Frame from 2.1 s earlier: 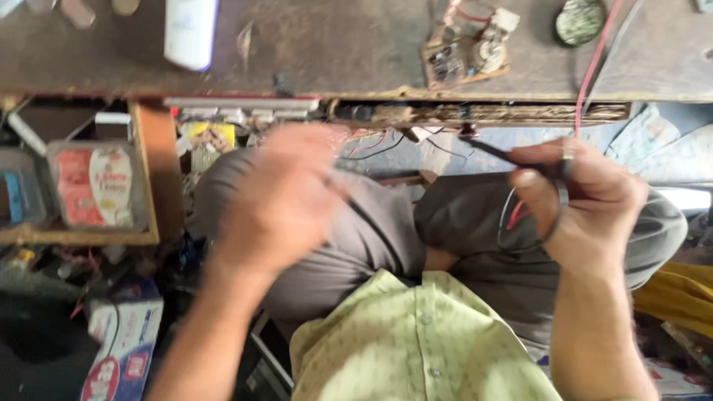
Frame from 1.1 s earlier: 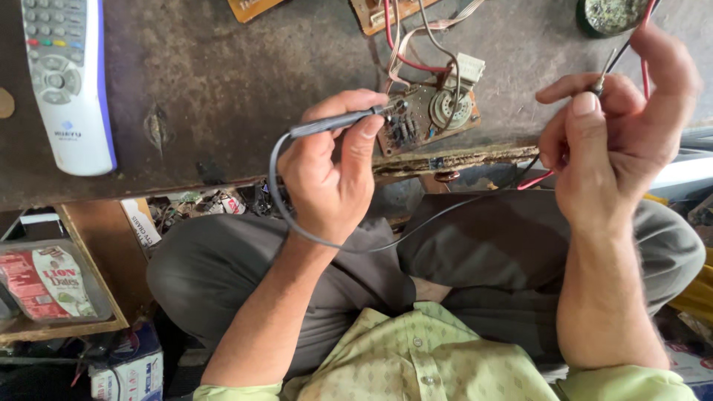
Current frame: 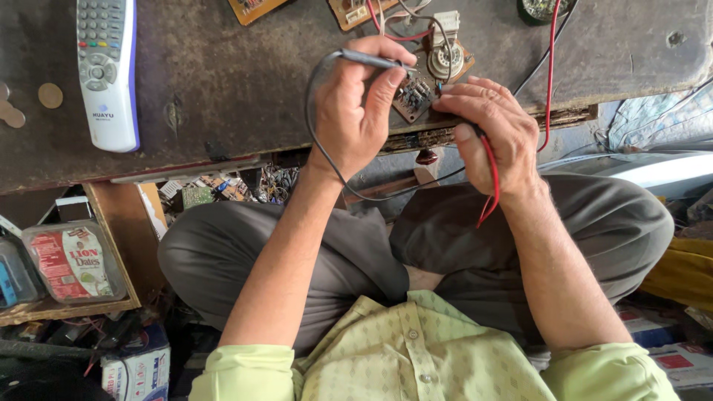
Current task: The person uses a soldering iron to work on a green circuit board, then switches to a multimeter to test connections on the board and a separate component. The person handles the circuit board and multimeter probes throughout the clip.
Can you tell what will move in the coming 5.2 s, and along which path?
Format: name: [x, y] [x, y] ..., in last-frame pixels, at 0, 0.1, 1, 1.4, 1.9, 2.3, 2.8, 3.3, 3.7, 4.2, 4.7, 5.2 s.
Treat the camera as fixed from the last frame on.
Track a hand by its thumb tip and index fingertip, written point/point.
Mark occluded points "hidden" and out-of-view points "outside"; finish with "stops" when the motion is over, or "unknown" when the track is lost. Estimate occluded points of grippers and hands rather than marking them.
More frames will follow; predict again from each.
multimeter probe with black lead: [371, 60] [380, 67] [386, 68] [389, 70] [388, 69] [383, 69] stops
multimeter probe with red lead: [468, 120] [478, 110] [468, 106] [460, 117] [454, 111] [457, 111] [459, 110] [461, 108] [456, 111] [455, 112] [456, 112] [463, 116]
left hand: [400, 65]/[398, 53] [405, 74]/[398, 65] [410, 78]/[398, 72] [410, 77]/[398, 72] [409, 75]/[394, 75] [407, 75]/[395, 74] [407, 75]/[393, 74] [408, 73]/[395, 72] [407, 73]/[393, 72] [408, 73]/[390, 75] [407, 72]/[393, 71] [405, 77]/[395, 67]
right hand: [459, 122]/[451, 96] [471, 108]/[474, 90] [453, 103]/[467, 95] [447, 109]/[466, 109] [443, 108]/[461, 109] [443, 110]/[459, 108] [448, 106]/[464, 105] [449, 104]/[465, 105] [445, 108]/[461, 108] [444, 110]/[459, 110] [447, 108]/[464, 107] [449, 111]/[468, 110]

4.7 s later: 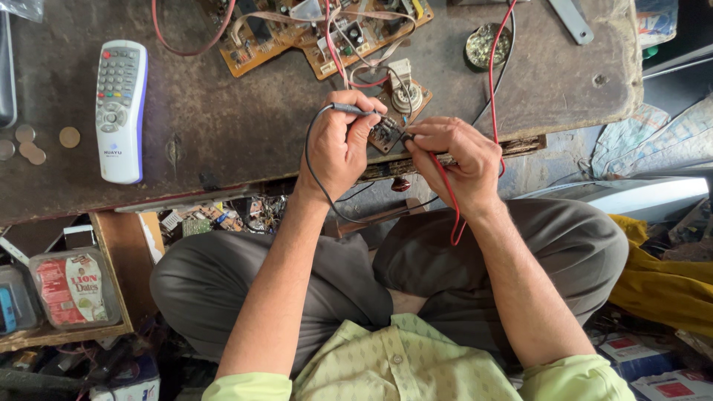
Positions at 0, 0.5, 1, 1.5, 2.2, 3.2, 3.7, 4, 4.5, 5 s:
multimeter probe with black lead: [352, 109] [348, 110] [351, 120] [349, 119] [348, 117] [335, 112] [339, 110] stops

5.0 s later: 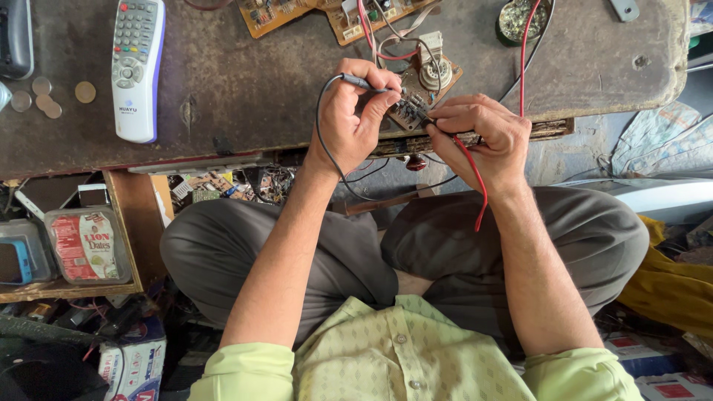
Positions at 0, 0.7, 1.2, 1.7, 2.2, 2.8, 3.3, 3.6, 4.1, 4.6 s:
multimeter probe with black lead: [361, 82] [359, 124] [366, 148] [375, 156] [371, 156] [363, 152] [367, 159] [366, 158] [367, 157] [438, 167]
multimeter probe with red lead: [442, 130] [472, 145] [458, 166] [443, 169] [437, 168] [441, 165] [434, 165] [433, 164] [469, 148] [463, 147]
left hand: [396, 92]/[380, 85] [386, 114]/[366, 117] [396, 144]/[375, 139] [409, 152]/[386, 145] [410, 150]/[383, 144] [405, 137]/[373, 139] [409, 142]/[377, 143] [409, 141]/[378, 143] [410, 145]/[385, 141] [435, 190]/[430, 161]
right hand: [428, 125]/[444, 126] [459, 139]/[482, 146] [447, 157]/[464, 167] [433, 166]/[443, 170] [424, 167]/[436, 169] [435, 160]/[445, 164] [423, 164]/[433, 164] [421, 165]/[432, 164] [453, 143]/[468, 140] [448, 162]/[448, 145]

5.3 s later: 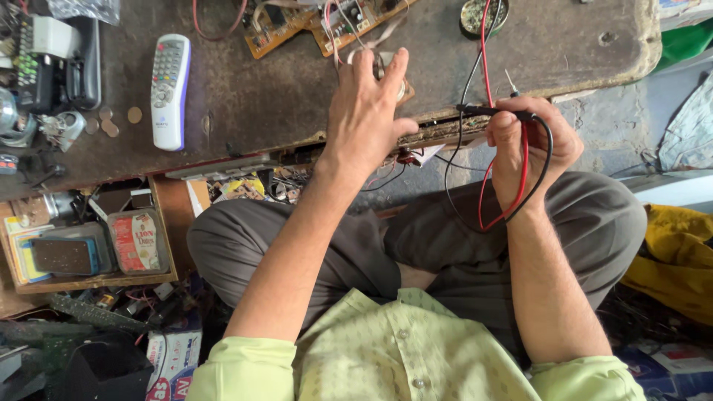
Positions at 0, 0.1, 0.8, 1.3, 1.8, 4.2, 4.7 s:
multimeter probe with black lead: [490, 111] [492, 110] [468, 122] [434, 136] [405, 154] [477, 108] [467, 76]
multimeter probe with red lead: [518, 102] [519, 101] [494, 116] [454, 134] [430, 157] [503, 107] [493, 69]
small green and brown circuit board: [384, 88] [385, 92] [382, 95] [350, 109] [350, 109] [407, 62] [409, 66]
left hand: [414, 127]/[405, 47] [408, 128]/[408, 49] [382, 116]/[343, 74] [380, 125]/[349, 77] [359, 146]/[334, 120] outside/[416, 8] outside
right hand: [501, 108]/[503, 104] [505, 107]/[506, 102] [468, 127]/[478, 124] [421, 152]/[439, 137] [403, 170]/[416, 157] [481, 119]/[488, 110] [469, 82]/[474, 71]

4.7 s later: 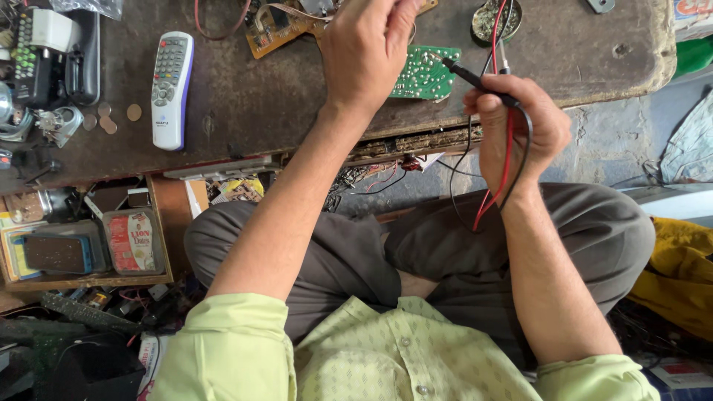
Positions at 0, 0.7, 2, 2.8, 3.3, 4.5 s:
multimeter probe with black lead: [479, 84] [451, 76] [326, 41] [337, 37] [346, 40] [361, 46]
multimeter probe with red lead: [506, 78] [476, 73] [453, 56] [432, 89] [426, 91] [423, 98]
small green and brown circuit board: [421, 72] [414, 79] [399, 61] [412, 61] stops
left hand: outside [414, 84]/[445, 51] [352, 51]/[353, 38] [363, 46]/[364, 32] [370, 46]/[373, 35] [379, 52]/[379, 38]
right hand: [482, 91]/[486, 79] [454, 83]/[462, 74] [406, 96]/[441, 45] [419, 85]/[429, 74] [415, 89]/[424, 76] [409, 94]/[418, 84]

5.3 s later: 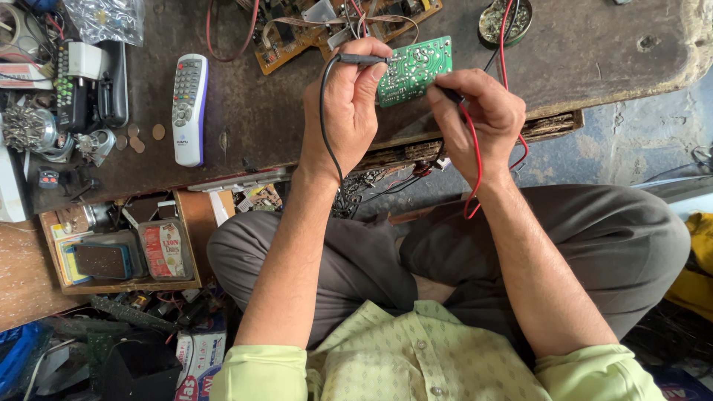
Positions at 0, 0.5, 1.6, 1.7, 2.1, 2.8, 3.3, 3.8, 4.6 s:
multimeter probe with black lead: [363, 59] [358, 53] [365, 59] [366, 59] [367, 60] [367, 59] [366, 56] [363, 55] [356, 41]
right hand: [433, 89]/[441, 80] [444, 86]/[431, 68] [425, 86]/[431, 73] [425, 87]/[428, 74] [417, 90]/[425, 80] [415, 93]/[420, 82] [415, 94]/[418, 83] [414, 93]/[419, 82] [417, 90]/[424, 80]

